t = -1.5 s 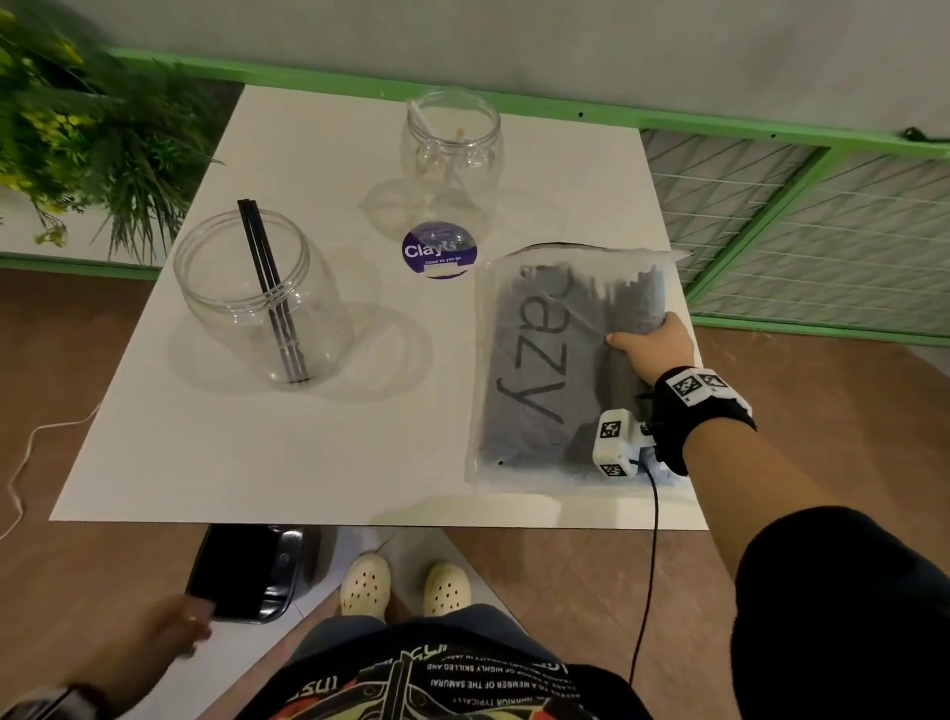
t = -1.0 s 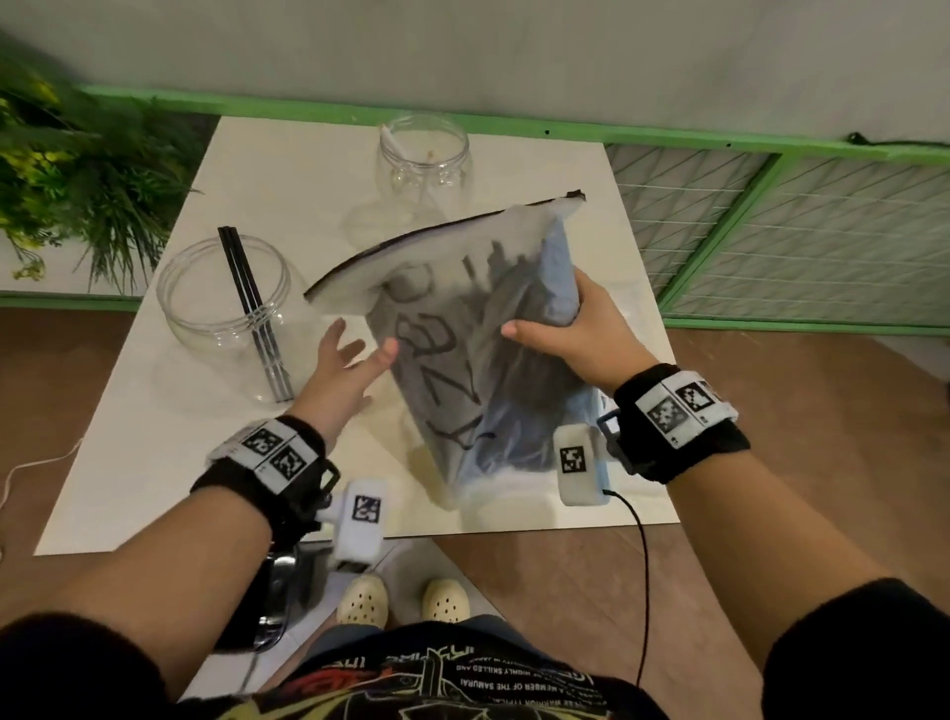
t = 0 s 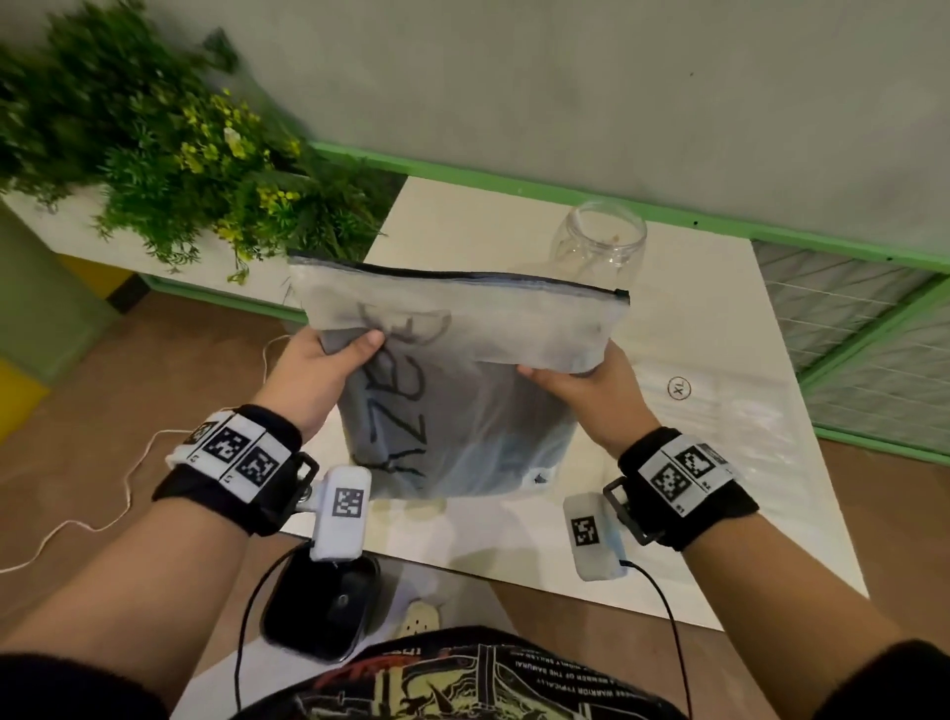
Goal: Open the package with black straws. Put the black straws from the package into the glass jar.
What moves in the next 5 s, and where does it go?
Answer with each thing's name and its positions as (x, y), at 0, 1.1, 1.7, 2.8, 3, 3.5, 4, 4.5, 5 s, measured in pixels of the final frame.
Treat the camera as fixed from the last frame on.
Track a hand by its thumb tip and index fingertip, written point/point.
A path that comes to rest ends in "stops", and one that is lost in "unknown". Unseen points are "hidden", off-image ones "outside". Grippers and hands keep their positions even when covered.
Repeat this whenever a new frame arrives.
frosted zip bag of black straws: (456, 380) (435, 369) (506, 393) (468, 376) (477, 383) (510, 400) (501, 407) (497, 402) (491, 402)
left hand: (384, 331)/(389, 330) (310, 250)/(308, 259) (614, 266)/(606, 268) (282, 260)/(287, 257) (421, 299)/(401, 263) (452, 298)/(416, 342) (458, 297)/(459, 309) (423, 359)/(431, 268) (406, 351)/(435, 295)
right hand: (525, 370)/(534, 341) (608, 259)/(602, 270) (605, 279)/(603, 281) (630, 260)/(638, 257) (638, 265)/(646, 265) (667, 285)/(667, 283) (549, 355)/(549, 346) (551, 337)/(587, 357) (593, 378)/(536, 349)

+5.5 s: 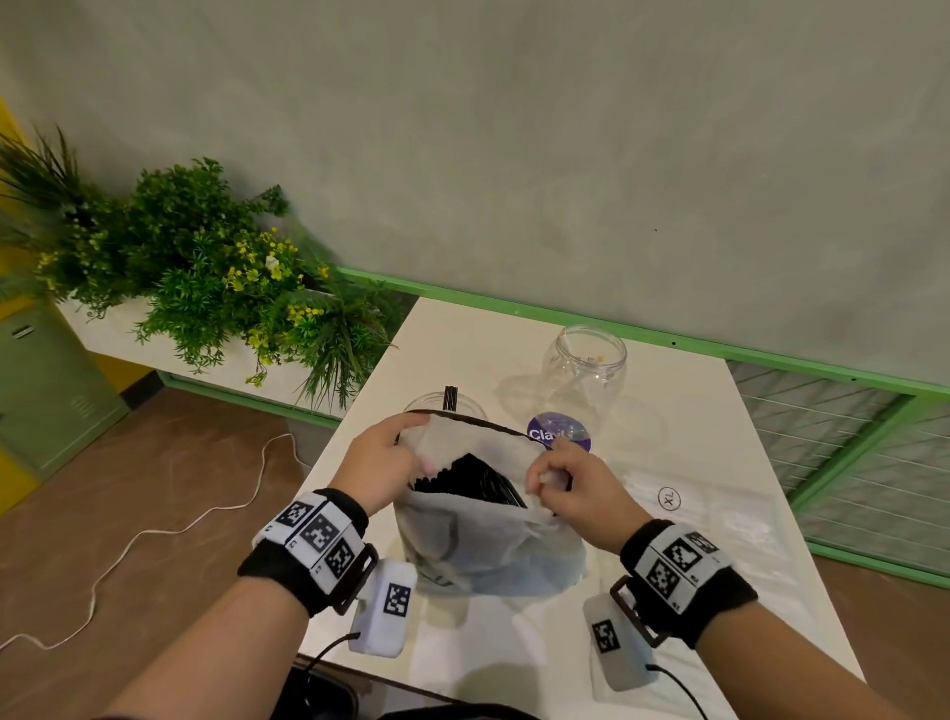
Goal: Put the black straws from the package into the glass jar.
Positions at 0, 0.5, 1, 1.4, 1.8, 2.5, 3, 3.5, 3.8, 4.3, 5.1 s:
frosted zip bag of black straws: (487, 514) (486, 530) (479, 541) (497, 551) (485, 531) (460, 520) (457, 519) (457, 523) (461, 522) (474, 523) (475, 518)
left hand: (407, 463)/(432, 420) (456, 471)/(452, 488) (445, 471)/(442, 486) (514, 578)/(504, 456) (459, 519)/(472, 473) (434, 513)/(423, 469) (427, 506)/(421, 504) (431, 508)/(454, 469) (432, 496)/(440, 472) (445, 498)/(453, 455) (460, 522)/(455, 474)
right hand: (539, 489)/(527, 491) (507, 491)/(521, 435) (523, 458)/(521, 471) (509, 476)/(511, 494) (504, 524)/(509, 479) (511, 533)/(511, 506) (513, 549)/(493, 526) (466, 518)/(473, 486) (488, 489)/(490, 473) (529, 449)/(514, 442) (468, 565)/(474, 496)

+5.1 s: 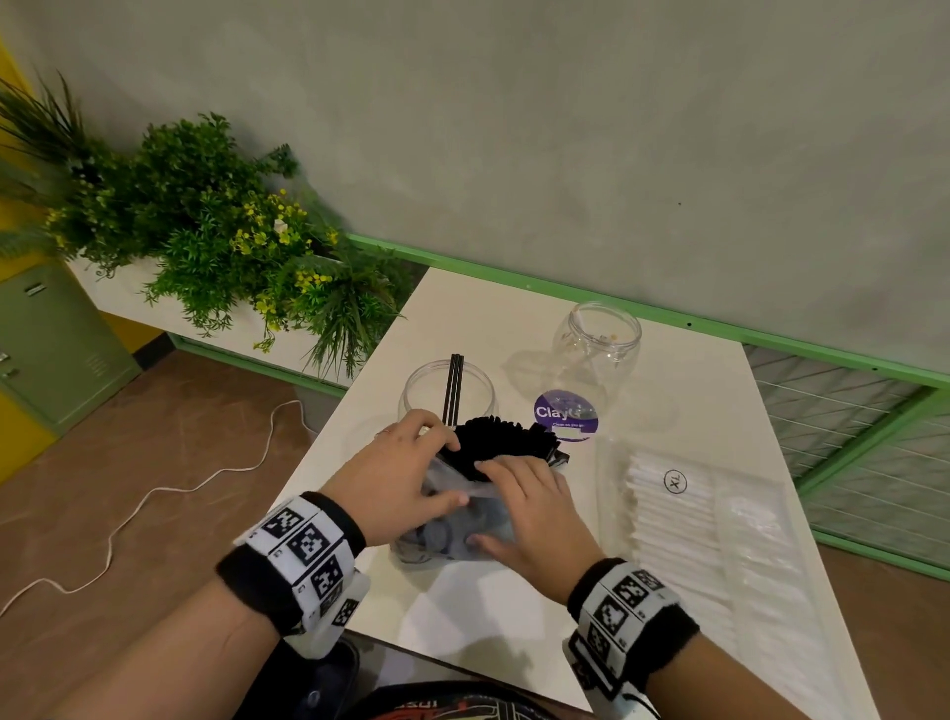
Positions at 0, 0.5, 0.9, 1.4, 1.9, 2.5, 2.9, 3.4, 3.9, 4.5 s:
frosted zip bag of black straws: (478, 493) (465, 492) (461, 489) (463, 488) (456, 486) (482, 491) (482, 487) (480, 491) (465, 490) (475, 493)
left hand: (463, 496)/(459, 448) (413, 481)/(420, 472) (394, 489)/(400, 479) (426, 502)/(434, 464) (426, 495)/(440, 433) (434, 488)/(435, 432) (418, 477)/(432, 432) (412, 453)/(415, 415) (403, 473)/(409, 434) (464, 491)/(440, 493)
right hand: (470, 539)/(478, 472) (501, 510)/(502, 507) (498, 521)/(502, 504) (469, 507)/(480, 454) (464, 493)/(474, 476) (536, 438)/(520, 409) (544, 419)/(539, 402) (548, 441)/(544, 404) (474, 517)/(475, 487) (494, 520)/(496, 512)

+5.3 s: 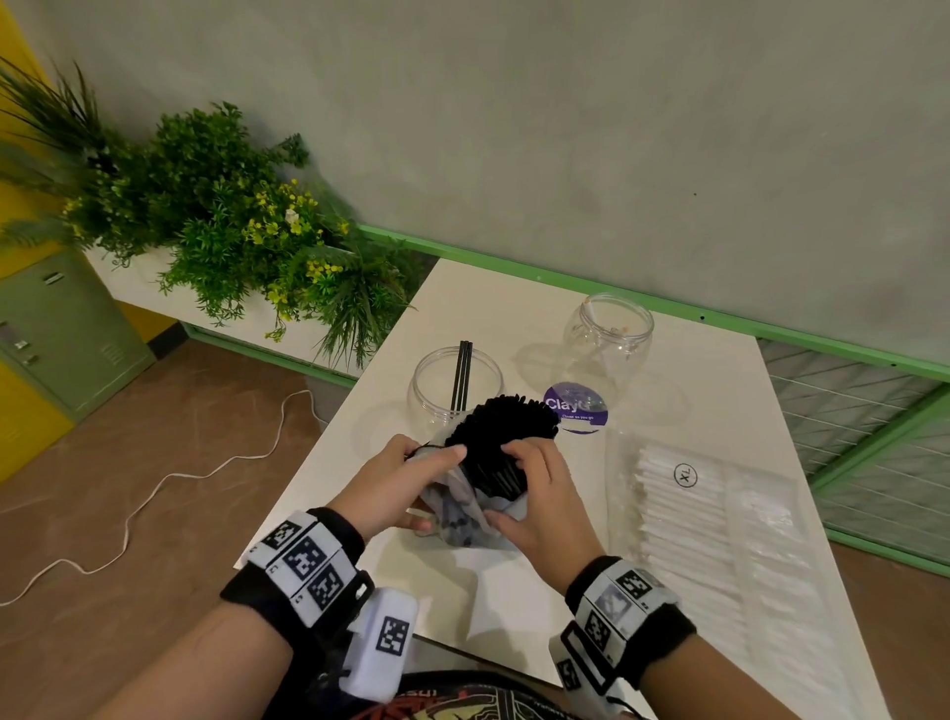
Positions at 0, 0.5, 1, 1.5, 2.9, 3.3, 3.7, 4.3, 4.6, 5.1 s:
frosted zip bag of black straws: (478, 475) (473, 475) (495, 478) (475, 474) (481, 470) (487, 467) (495, 470) (497, 475) (491, 476) (496, 484)
left hand: (465, 455)/(437, 464) (445, 501)/(438, 468) (444, 495)/(433, 468) (454, 492)/(442, 466) (447, 459)/(444, 463) (443, 484)/(448, 464) (459, 487)/(437, 490) (461, 503)/(466, 483) (461, 500)/(480, 485) (450, 499)/(471, 476)
right hand: (486, 516)/(501, 452) (479, 508)/(481, 476) (549, 443)/(557, 402) (497, 459)/(511, 408) (477, 503)/(486, 449) (477, 521)/(484, 472) (487, 536)/(488, 516) (481, 505)/(495, 473) (465, 507)/(488, 476) (524, 465)/(524, 436)

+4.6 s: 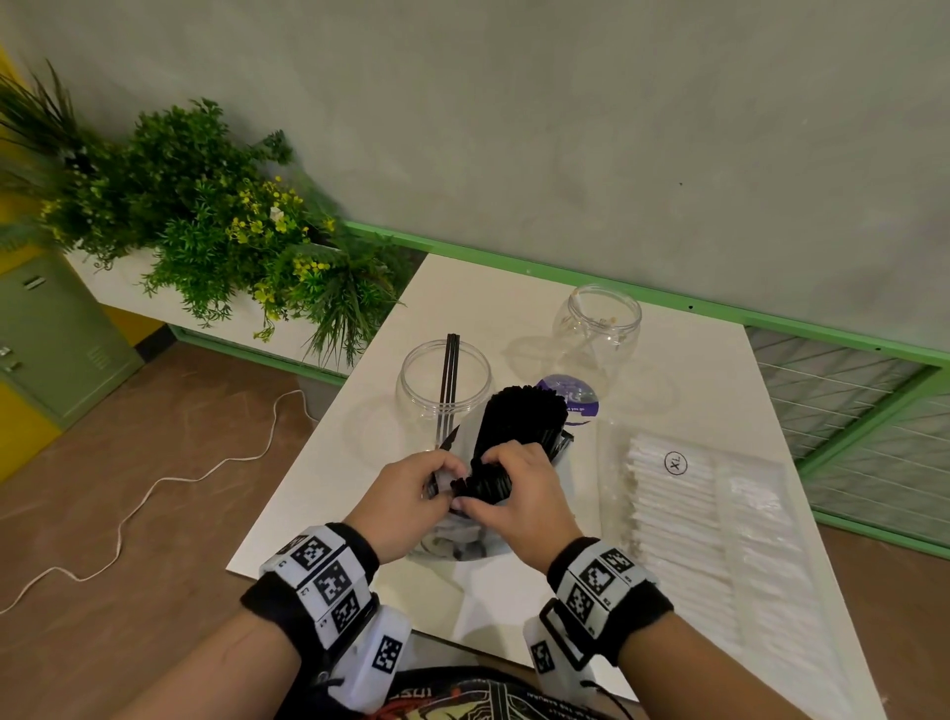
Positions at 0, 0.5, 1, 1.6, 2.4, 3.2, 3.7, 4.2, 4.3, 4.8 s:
frosted zip bag of black straws: (481, 469) (486, 477) (493, 481) (482, 470) (491, 475) (497, 481) (497, 479) (487, 471) stops
left hand: (451, 495)/(469, 479) (440, 493)/(460, 470) (434, 495)/(460, 471) (434, 509)/(428, 496) (441, 532)/(462, 502) (431, 526)/(458, 493) (442, 519)/(459, 486) (446, 518)/(466, 485) (447, 520)/(468, 487) (437, 526)/(464, 481)
right hand: (455, 501)/(478, 470) (513, 457)/(512, 428) (549, 448)/(541, 406) (495, 521)/(484, 510) (517, 508)/(509, 485) (540, 455)/(559, 420) (540, 459)/(556, 401) (482, 497)/(494, 458) (477, 501)/(487, 464) (477, 512)/(480, 501)

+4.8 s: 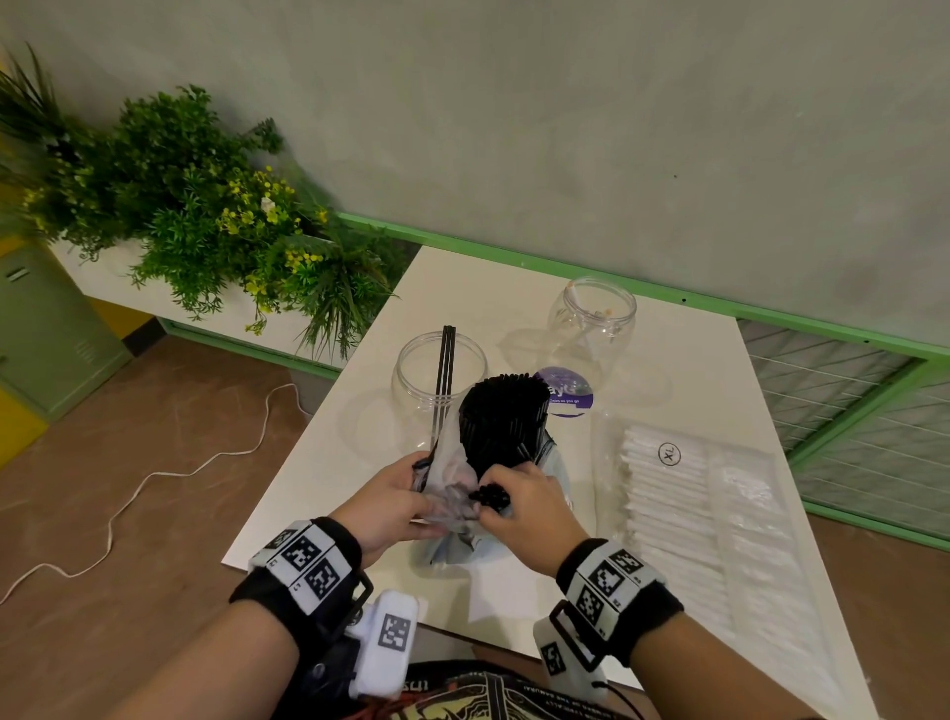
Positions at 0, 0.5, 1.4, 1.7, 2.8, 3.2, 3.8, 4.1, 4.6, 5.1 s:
frosted zip bag of black straws: (482, 463) (496, 474) (489, 472) (493, 470) (505, 473) (498, 472) (488, 473) (485, 480) (501, 498) (520, 447)
left hand: (435, 517)/(461, 473) (438, 509)/(460, 472) (463, 522)/(467, 492) (470, 524)/(477, 494) (461, 522)/(490, 488) (459, 524)/(489, 489) (492, 512)/(483, 506) (449, 508)/(470, 479) (438, 505)/(473, 481) (451, 478)/(483, 440)
right hand: (474, 503)/(477, 492) (546, 417)/(567, 368) (534, 531)/(519, 511) (508, 540)/(507, 522) (548, 438)/(555, 412) (530, 471)/(534, 444) (505, 468)/(505, 461) (499, 456)/(494, 451) (539, 499)/(595, 440) (537, 496)/(563, 446)

